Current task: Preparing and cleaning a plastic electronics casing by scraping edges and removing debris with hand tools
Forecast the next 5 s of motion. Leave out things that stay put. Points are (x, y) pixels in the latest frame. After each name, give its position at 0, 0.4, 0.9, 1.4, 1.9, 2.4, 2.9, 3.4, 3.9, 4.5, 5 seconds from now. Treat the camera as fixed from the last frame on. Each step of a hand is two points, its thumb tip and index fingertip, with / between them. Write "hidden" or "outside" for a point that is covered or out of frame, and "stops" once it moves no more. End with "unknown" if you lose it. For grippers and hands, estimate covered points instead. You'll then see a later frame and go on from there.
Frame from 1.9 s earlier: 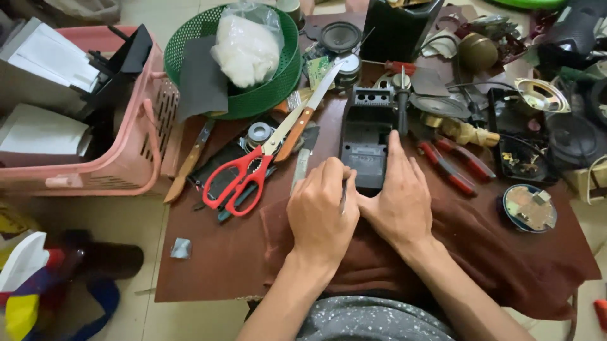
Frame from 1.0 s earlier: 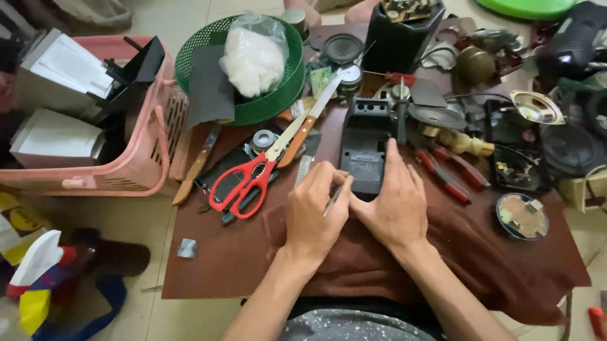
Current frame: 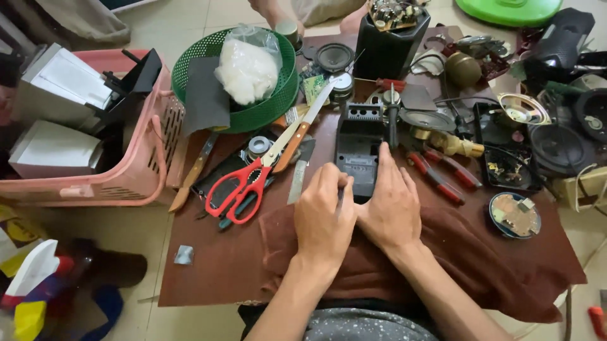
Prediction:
thin metal scraping blade: (340, 197) (338, 202) (337, 202) (343, 202) (340, 200) (339, 205) (337, 205) (337, 209) stops

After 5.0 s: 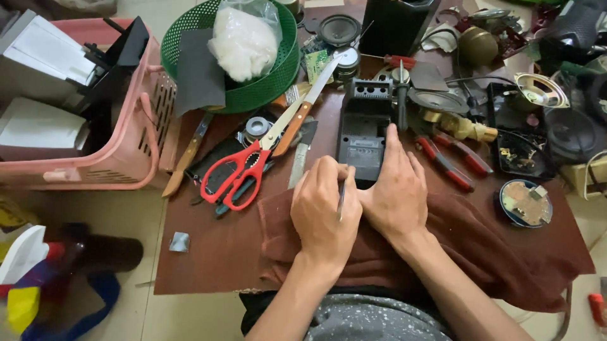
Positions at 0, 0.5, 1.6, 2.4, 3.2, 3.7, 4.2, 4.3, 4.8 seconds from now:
thin metal scraping blade: (340, 199) (341, 196) (330, 190) (320, 184) (335, 193) (333, 190) (334, 190) (330, 188) (329, 193)
left hand: (349, 171)/(345, 180) (349, 169)/(344, 179) (346, 166)/(338, 173) (342, 162)/(335, 169) (346, 170)/(340, 176) (345, 165)/(338, 173) (345, 166)/(340, 172) (344, 164)/(337, 170) (345, 169)/(338, 175)

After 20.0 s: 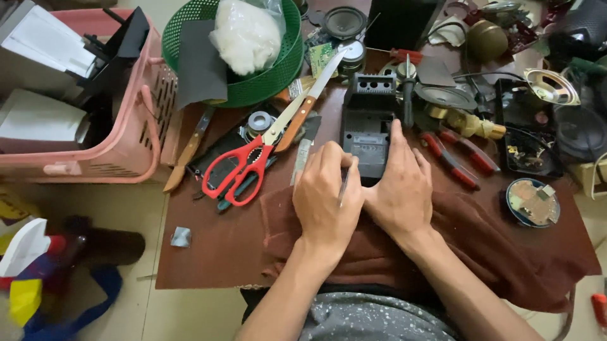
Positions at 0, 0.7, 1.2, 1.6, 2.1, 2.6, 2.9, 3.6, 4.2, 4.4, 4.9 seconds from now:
thin metal scraping blade: (342, 187) (341, 175) (340, 175) (342, 182) (341, 178) (336, 174) (336, 178) (341, 184) (341, 177) (341, 186) (339, 180)

